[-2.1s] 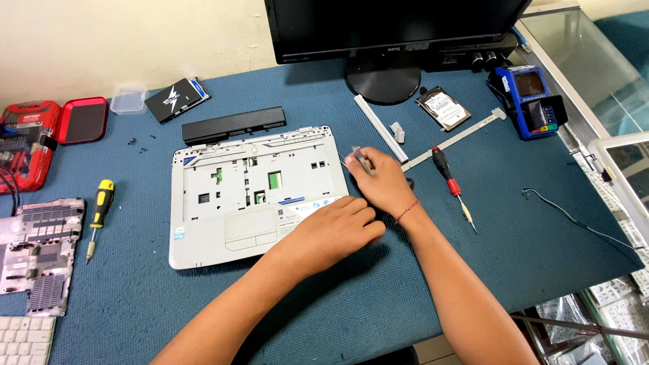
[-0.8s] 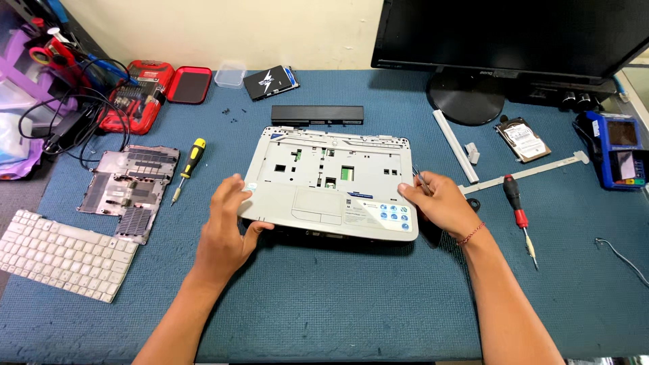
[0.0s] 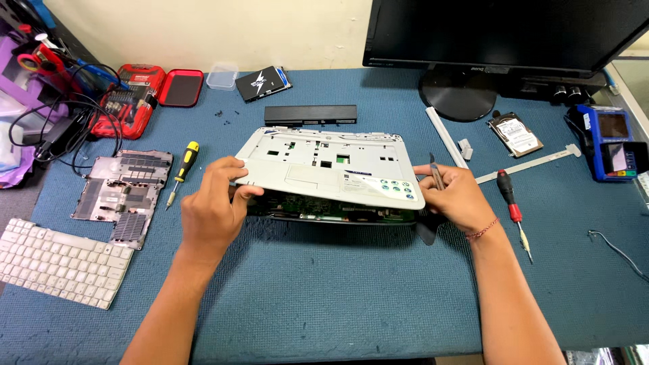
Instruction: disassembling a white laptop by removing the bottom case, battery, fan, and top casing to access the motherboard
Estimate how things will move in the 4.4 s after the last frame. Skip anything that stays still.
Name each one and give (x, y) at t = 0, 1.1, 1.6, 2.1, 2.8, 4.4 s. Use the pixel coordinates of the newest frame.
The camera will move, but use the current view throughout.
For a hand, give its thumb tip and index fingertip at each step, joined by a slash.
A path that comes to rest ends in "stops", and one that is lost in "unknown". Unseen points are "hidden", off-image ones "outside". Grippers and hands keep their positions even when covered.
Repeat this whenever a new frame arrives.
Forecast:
white laptop top casing: (330, 167) (339, 121) (340, 106) (345, 97) (347, 66) hidden
laptop base with green motherboard: (330, 210) (334, 140) (335, 130) (339, 124) (344, 106) hidden
cooling fan with heatsink: hidden (274, 163) (274, 163) (277, 165) (277, 165) (164, 173)
metal pry tool with blue label: (436, 174) (452, 127) (454, 111) (456, 99) (456, 76) hidden
left hand: (262, 183)/(243, 177) (263, 108)/(239, 104) (226, 106)/(206, 79) (287, 155)/(260, 154) (289, 165)/(258, 161) (150, 174)/(186, 164)
right hand: (409, 193)/(411, 173) (442, 139)/(428, 131) (433, 118)/(430, 116) (436, 113)/(431, 110) (435, 93)/(431, 85) unknown

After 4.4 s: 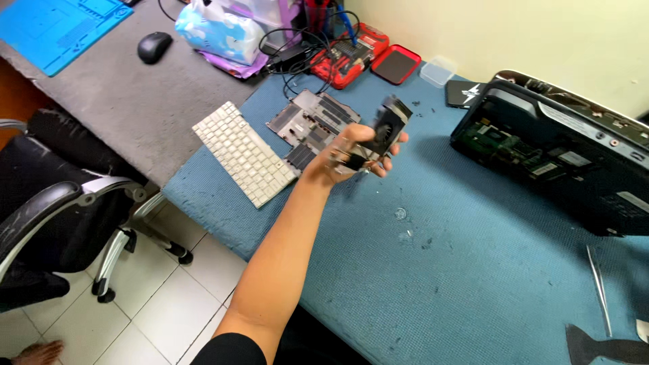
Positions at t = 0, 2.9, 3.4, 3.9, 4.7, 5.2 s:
white laptop top casing: hidden hidden outside outside (596, 202) (538, 199)
laptop base with green motherboard: hidden hidden (631, 187) (640, 194) (615, 243) (561, 242)
cooling fan with heatsink: (377, 137) (272, 106) stops
left hand: (372, 133)/(399, 139) (351, 122)/(354, 98) (532, 114)/(581, 107) (544, 121)/(558, 127) (516, 190)/(484, 205) (562, 291)/(584, 270)

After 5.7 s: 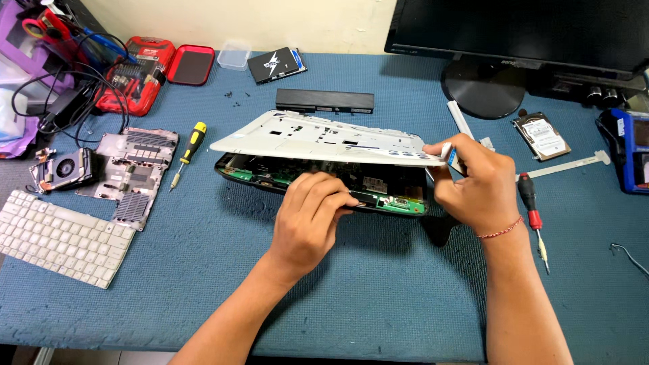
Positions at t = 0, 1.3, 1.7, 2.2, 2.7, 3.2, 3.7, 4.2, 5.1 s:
white laptop top casing: (330, 139) (327, 132) (436, 89) (417, 87) (375, 118) (380, 124) (385, 121) (385, 121) (333, 187)
metal pry tool with blue label: (450, 156) (456, 146) (522, 144) (556, 140) (522, 136) (536, 135) (548, 133) (561, 137) hidden
left hand: (354, 200)/(352, 196) (383, 231)/(347, 208) (332, 194)/(313, 194) (266, 138)/(250, 105) (255, 145)/(248, 125) (264, 154)/(259, 131) (270, 165)/(263, 138) (259, 156)/(253, 131) (214, 140)/(211, 129)
right hand: (433, 159)/(430, 159) (440, 156)/(434, 154) (486, 125)/(511, 153) (515, 122)/(529, 143) (484, 131)/(489, 144) (504, 123)/(498, 143) (519, 113)/(501, 131) (537, 120)/(517, 141) (461, 183)/(472, 159)

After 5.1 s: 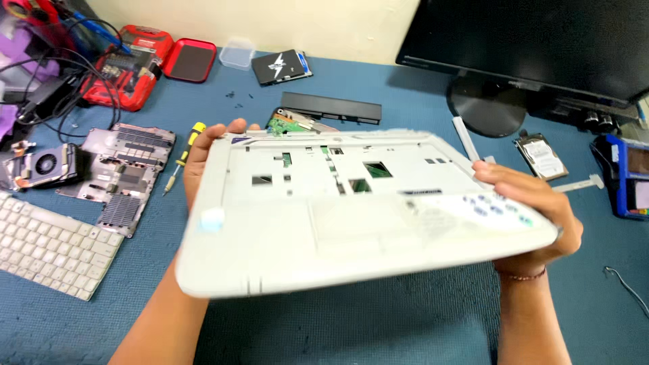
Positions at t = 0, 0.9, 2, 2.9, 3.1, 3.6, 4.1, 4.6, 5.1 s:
white laptop top casing: (350, 203) (306, 198) (299, 211) (327, 193) (326, 188) (326, 183) (326, 184) (323, 189) (487, 79)
laptop base with green motherboard: (299, 124) (299, 124) (299, 124) (299, 124) (299, 124) (299, 124) (299, 124) (299, 124) (329, 189)
metal pry tool with blue label: hidden (444, 261) (428, 266) (424, 221) (427, 216) (426, 213) (426, 213) (440, 217) hidden
left hand: (222, 144)/(218, 132) (145, 159)/(133, 139) (138, 200)/(110, 172) (184, 168)/(153, 159) (189, 162)/(158, 142) (192, 155)/(153, 127) (195, 151)/(159, 106) (202, 134)/(207, 106) (253, 160)/(243, 130)
right hand: (487, 208)/(497, 184) (437, 223)/(430, 215) (424, 220)/(414, 228) (431, 193)/(415, 197) (433, 189)/(416, 193) (429, 188)/(416, 190) (433, 188)/(415, 188) (423, 209)/(418, 187) (518, 164)/(513, 165)

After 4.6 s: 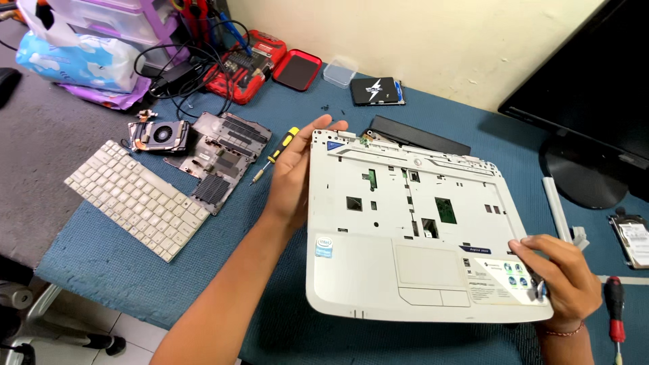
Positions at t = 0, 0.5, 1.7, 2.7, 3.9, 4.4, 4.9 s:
white laptop top casing: (418, 223) (609, 152) outside outside (647, 154) outside (638, 183)
laptop base with green motherboard: (443, 210) (411, 222) (407, 246) (408, 252) stops
left hand: (321, 145)/(329, 120) (344, 176)/(340, 146) (363, 189)/(362, 172) (444, 250)/(448, 217) (456, 247)/(453, 214) (429, 199)/(434, 193) (442, 188)/(441, 193)
right hand: (519, 271)/(515, 245) (631, 250)/(621, 249) outside outside outside outside outside

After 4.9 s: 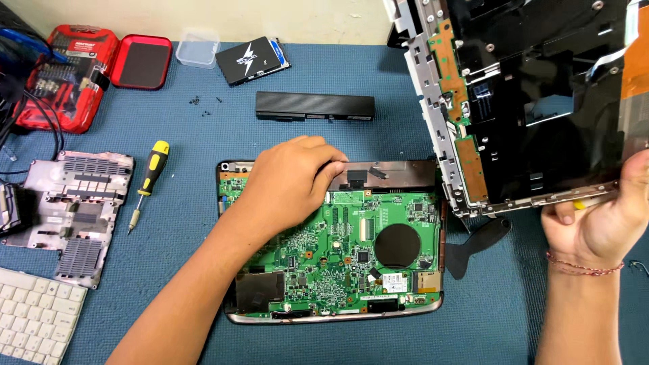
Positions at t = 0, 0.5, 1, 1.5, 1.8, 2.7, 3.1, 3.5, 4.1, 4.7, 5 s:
white laptop top casing: (537, 91) (557, 109) (497, 102) (474, 102) (448, 102) (447, 102) (438, 107) (423, 114) (420, 182) (401, 233) (393, 234)
metal pry tool with blue label: hidden hidden hidden (634, 173) (597, 176) (594, 180) (591, 172) (589, 164) (563, 159) (586, 157) (574, 163)
left hand: (339, 164)/(342, 167) (344, 169)/(343, 170) (342, 180)/(335, 165) (377, 188)/(360, 174) (370, 177)/(366, 176) (369, 172)/(359, 178) (367, 169)/(359, 176) (358, 162)/(359, 165) (339, 143)/(287, 176) (360, 170)/(294, 194) (357, 169)/(289, 190)
right hand: (647, 155)/(595, 130) outside/(601, 132) (622, 149)/(583, 179) (603, 155)/(565, 152) (573, 155)/(545, 204) (581, 157)/(546, 208) (579, 160)/(548, 201) (568, 153)/(538, 144) (545, 155)/(513, 157) (577, 152)/(528, 152) (546, 161)/(514, 164)

